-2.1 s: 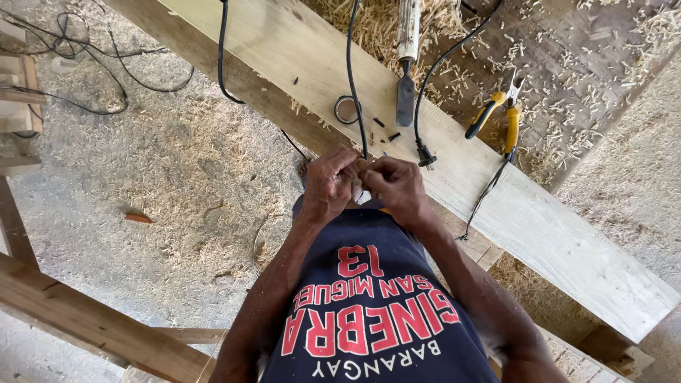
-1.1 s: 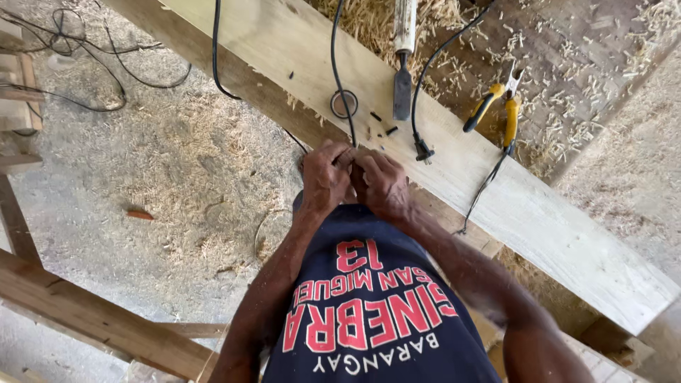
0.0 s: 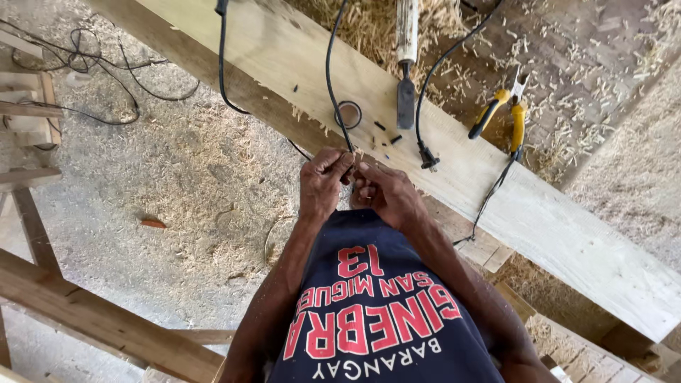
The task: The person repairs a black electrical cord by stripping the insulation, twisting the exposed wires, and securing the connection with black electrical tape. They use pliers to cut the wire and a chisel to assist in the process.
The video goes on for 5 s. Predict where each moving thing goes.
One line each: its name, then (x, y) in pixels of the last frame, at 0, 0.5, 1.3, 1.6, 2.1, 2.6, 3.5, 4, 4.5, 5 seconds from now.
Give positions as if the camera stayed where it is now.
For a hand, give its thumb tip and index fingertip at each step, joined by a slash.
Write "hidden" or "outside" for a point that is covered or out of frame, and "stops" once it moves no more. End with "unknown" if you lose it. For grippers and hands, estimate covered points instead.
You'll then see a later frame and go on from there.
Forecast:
black electrical cord: (351, 151) (356, 154) (328, 146) (326, 149) (310, 160) (302, 156) (282, 148) (270, 142) (266, 149) (286, 155)
roll of black electrical tape: (348, 114) (348, 114) (348, 114) (348, 114) (348, 114) (311, 169) (505, 182) (432, 184) (359, 185) (283, 187)
left hand: (351, 157)/(353, 159) (353, 161)/(353, 162) (319, 169)/(313, 156) (313, 171)/(311, 163) (310, 170)/(311, 165) (298, 167)/(297, 155) (281, 143)/(287, 140) (265, 138)/(271, 149) (268, 143)/(272, 137) (296, 168)/(295, 159)
right hand: (365, 167)/(359, 172) (359, 169)/(357, 168) (328, 145)/(328, 156) (330, 150)/(330, 160) (340, 130)/(345, 119) (319, 179)/(320, 170) (507, 169)/(506, 175) (473, 220)/(481, 218) (321, 204)/(329, 194) (299, 194)/(301, 180)

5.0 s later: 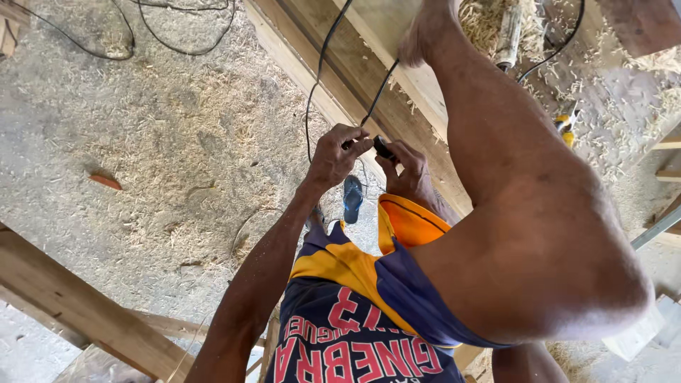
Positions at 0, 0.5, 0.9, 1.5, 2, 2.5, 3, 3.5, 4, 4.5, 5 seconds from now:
black electrical cord: (362, 126) (362, 128) (357, 121) (358, 124) (358, 127) (357, 126) (354, 119) (357, 130) (358, 118) (355, 125) (354, 112)
roll of black electrical tape: (383, 148) (375, 140) (371, 142) (371, 135) (366, 137) (344, 116) (355, 130) (365, 111) (361, 130) (360, 109) (340, 105)
left hand: (371, 141)/(367, 133) (362, 140)/(360, 137) (359, 134)/(352, 135) (348, 133)/(346, 121) (352, 136)/(356, 135) (353, 136)/(352, 131) (350, 126)/(349, 126) (353, 134)/(353, 129) (354, 125)/(352, 125) (353, 132)/(355, 124) (349, 119)/(348, 118)
right hand: (379, 164)/(385, 151) (375, 160)/(379, 142) (369, 152)/(372, 131) (368, 149)/(370, 142) (365, 150)/(367, 147) (338, 106)/(337, 98) (371, 108)/(370, 102) (362, 111)/(372, 112) (372, 111)/(372, 104) (353, 105)/(359, 93) (369, 121)/(367, 110)

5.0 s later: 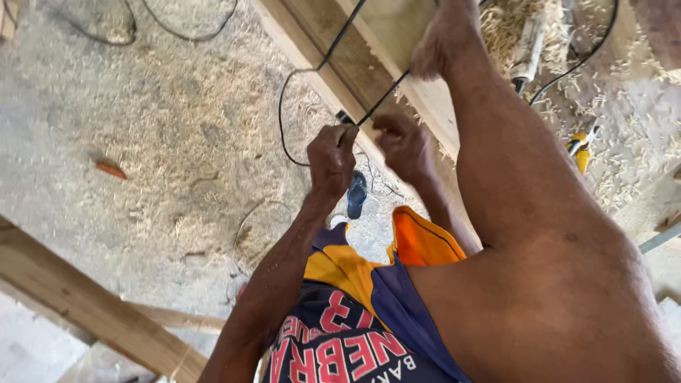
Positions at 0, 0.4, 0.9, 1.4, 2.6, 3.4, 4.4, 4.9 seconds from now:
black electrical cord: (360, 123) (363, 130) (364, 124) (367, 136) (363, 135) (364, 130) (360, 133) (378, 110)
roll of black electrical tape: (345, 119) (379, 131) (355, 127) (380, 123) hidden hidden hidden (353, 138)
left hand: (355, 130)/(353, 129) (356, 135)/(357, 131) (362, 134)/(361, 131) (363, 138)/(364, 133) (361, 146)/(360, 137) (359, 130)/(357, 132) (359, 139)/(358, 135) (348, 150)/(351, 151)
right hand: (375, 131)/(374, 119) (372, 135)/(378, 132) (375, 100)/(371, 94) (369, 124)/(377, 121) (330, 137)/(351, 130) (363, 136)/(372, 125) (350, 108)/(351, 103) (340, 149)/(355, 146)

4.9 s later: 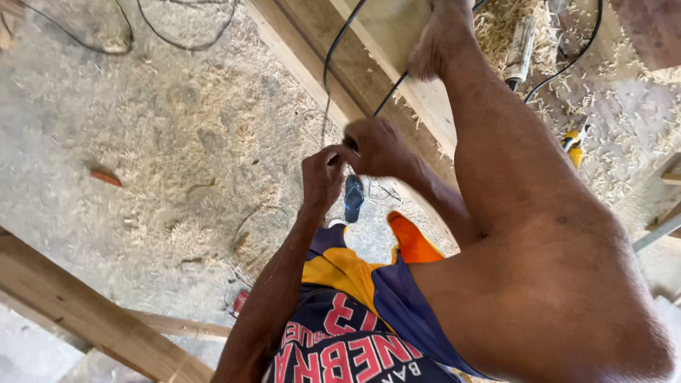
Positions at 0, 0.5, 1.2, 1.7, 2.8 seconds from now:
black electrical cord: (375, 115) (377, 112) (351, 147) (357, 140) (359, 137)
roll of black electrical tape: (351, 143) hidden hidden (354, 158) (358, 159)
right hand: (339, 154)/(353, 150) (318, 125)/(332, 133) (334, 135)/(351, 132) (351, 162)/(358, 147) (356, 154)/(364, 136)

